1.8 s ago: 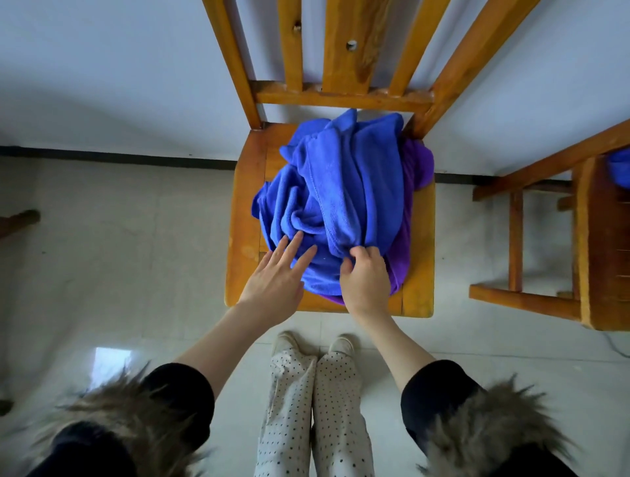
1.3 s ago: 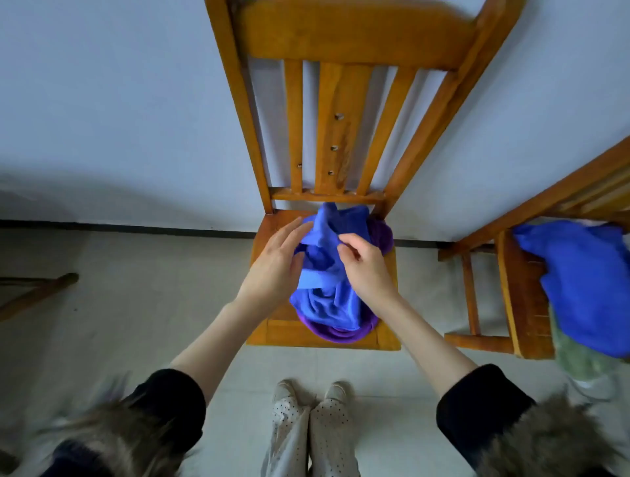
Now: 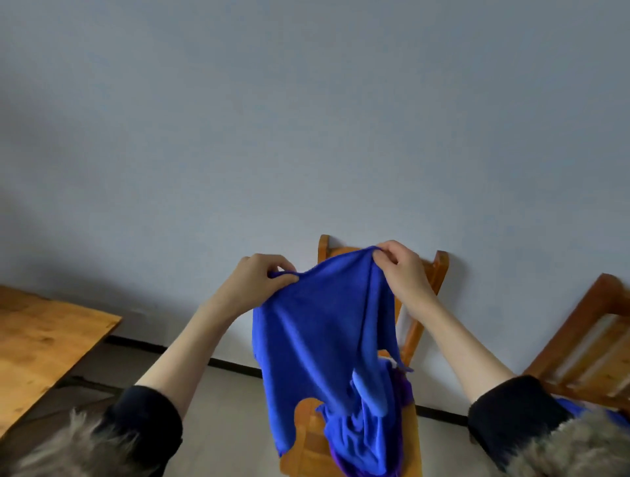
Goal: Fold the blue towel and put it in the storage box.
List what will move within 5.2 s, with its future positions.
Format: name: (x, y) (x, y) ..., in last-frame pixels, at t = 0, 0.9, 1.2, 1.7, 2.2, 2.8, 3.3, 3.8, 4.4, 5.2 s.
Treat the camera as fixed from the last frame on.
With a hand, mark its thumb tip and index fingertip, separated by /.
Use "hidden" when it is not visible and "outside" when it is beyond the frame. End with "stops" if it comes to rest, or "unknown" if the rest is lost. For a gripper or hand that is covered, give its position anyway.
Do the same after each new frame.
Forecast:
blue towel: (323, 329) (53, 425) outside outside outside outside outside outside outside outside
left hand: (294, 276)/(299, 281) outside outside outside outside outside outside outside outside outside
right hand: (374, 250)/(368, 255) (140, 282)/(151, 293) (18, 300)/(40, 307) outside outside outside outside outside outside outside

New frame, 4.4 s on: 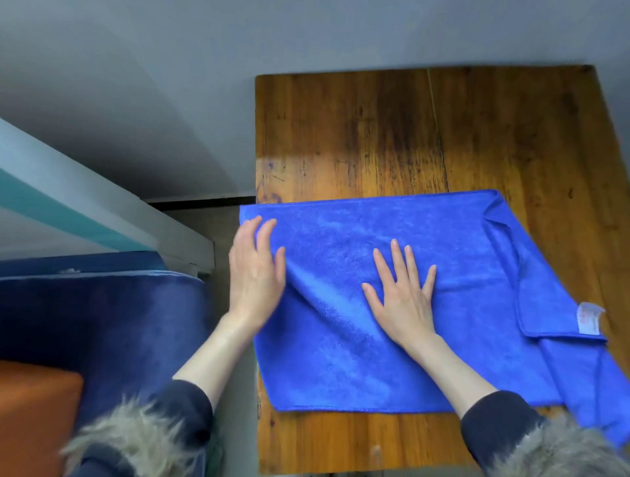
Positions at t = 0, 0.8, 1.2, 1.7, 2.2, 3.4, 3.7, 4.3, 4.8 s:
blue towel: (418, 303) (409, 301) (410, 306) (405, 304) (405, 304) (512, 317) (477, 307) (511, 297) (563, 312)
left hand: (277, 251)/(268, 225) (247, 324)/(238, 333) (244, 350)/(237, 356) (305, 328)/(302, 304) (464, 300)/(471, 270) (623, 221)/outside (575, 276)/(579, 257) (602, 257)/(599, 235) outside
right hand: (365, 283)/(378, 248) (355, 304)/(367, 267) (346, 308)/(364, 269) (410, 316)/(422, 282) (520, 335)/(537, 303) outside (597, 316)/(610, 331) outside outside

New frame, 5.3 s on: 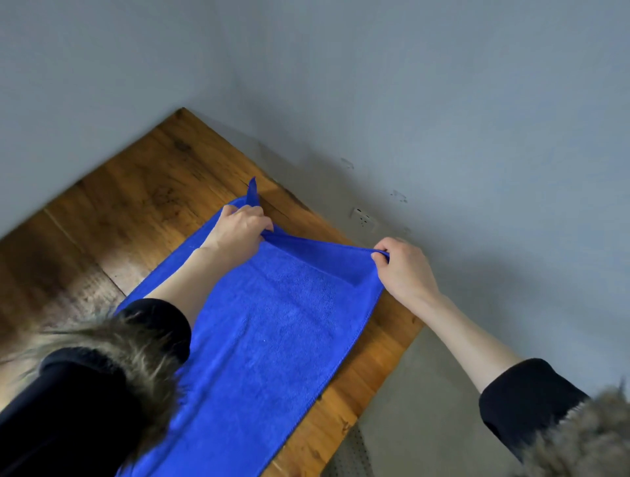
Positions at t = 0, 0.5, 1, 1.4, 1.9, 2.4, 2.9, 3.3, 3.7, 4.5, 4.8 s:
blue towel: (241, 339) outside outside outside (120, 468) (182, 380) (194, 359) (184, 375) (159, 407) (180, 387) (184, 381)
left hand: (261, 230)/(271, 224) (121, 280)/(134, 275) outside outside outside/(90, 457) (189, 426)/(171, 373) (126, 476)/(127, 433) (110, 464)/(105, 431) (85, 441)/(101, 425) outside/(46, 459) (53, 460)/(47, 470)
right hand: (377, 250)/(376, 255) (314, 331)/(313, 337) outside outside outside/(169, 451) (241, 399)/(235, 330) (249, 474)/(259, 436) (282, 454)/(279, 449) (262, 450)/(264, 442) outside outside

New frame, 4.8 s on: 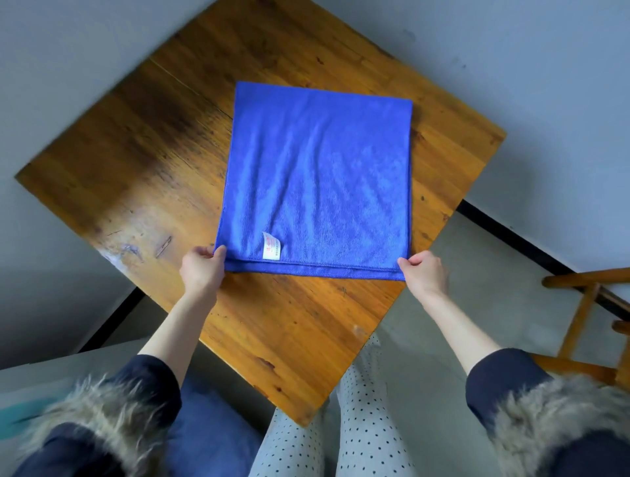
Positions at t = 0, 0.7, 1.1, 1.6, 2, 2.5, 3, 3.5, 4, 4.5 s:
blue towel: (319, 182) (319, 180) (320, 181) (320, 182) (318, 182) (318, 180) (319, 150) (323, 112) (303, 109) (303, 125)
left hand: (220, 245)/(217, 252) (222, 261)/(230, 248) (222, 256)/(225, 255) (220, 272)/(224, 272) (218, 260)/(223, 257) (218, 246)/(223, 242) (186, 177)/(195, 172) outside unknown
right hand: (402, 256)/(407, 262) (414, 282)/(401, 267) (423, 272)/(413, 267) (398, 270)/(395, 269) (409, 258)/(405, 264) (399, 288)/(400, 276) (427, 217)/(426, 214) outside unknown

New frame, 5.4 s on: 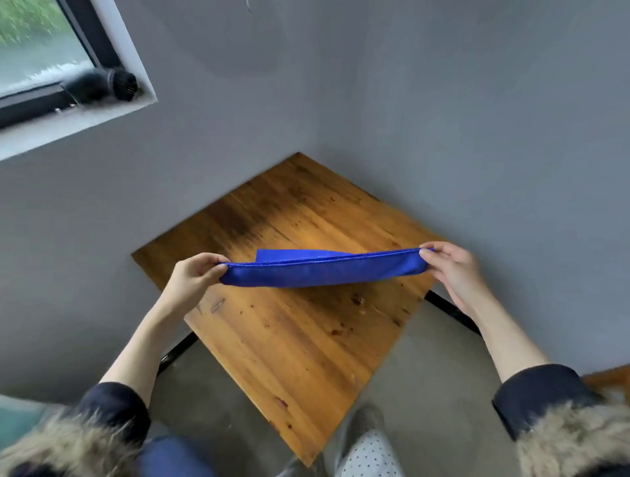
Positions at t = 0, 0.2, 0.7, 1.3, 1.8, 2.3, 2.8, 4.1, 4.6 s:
blue towel: (320, 269) (327, 328) (331, 330) (328, 330) (327, 331) (327, 331) (327, 330) (326, 296) (336, 303)
left hand: (225, 266)/(231, 266) (240, 332)/(244, 333) (255, 300)/(258, 301) (261, 294)/(263, 295) (307, 335)/(306, 319) (282, 313)/(278, 297) (264, 339)/(250, 338) (305, 282)/(302, 272) (362, 306)/(355, 292)
right hand: (420, 254)/(417, 250) (416, 314)/(413, 311) (407, 300)/(403, 297) (390, 291)/(387, 289) (329, 336)/(327, 318) (373, 315)/(379, 299) (328, 348)/(330, 327) (349, 319)/(346, 314) (378, 314)/(368, 313)

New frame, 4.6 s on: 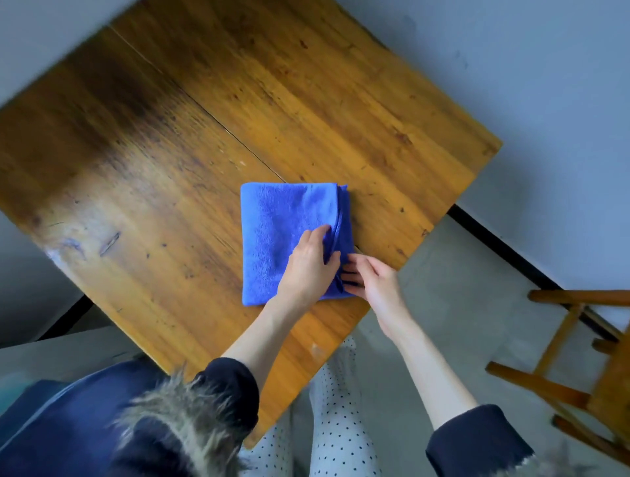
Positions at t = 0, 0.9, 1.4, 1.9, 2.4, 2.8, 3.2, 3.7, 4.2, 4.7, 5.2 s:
blue towel: (295, 241) (298, 240) (299, 241) (299, 241) (301, 243) (277, 262) (57, 404) outside outside outside outside
left hand: (335, 249)/(327, 223) (317, 272)/(311, 240) (305, 244)/(304, 216) (276, 220)/(272, 190) (265, 239)/(249, 232) (237, 267)/(225, 255) outside outside outside outside outside
right hand: (359, 259)/(344, 257) (344, 229)/(344, 233) (345, 257)/(350, 226) (339, 238)/(342, 219) (332, 233)/(341, 245) (314, 245)/(317, 232) (113, 335)/(104, 318) outside outside outside outside

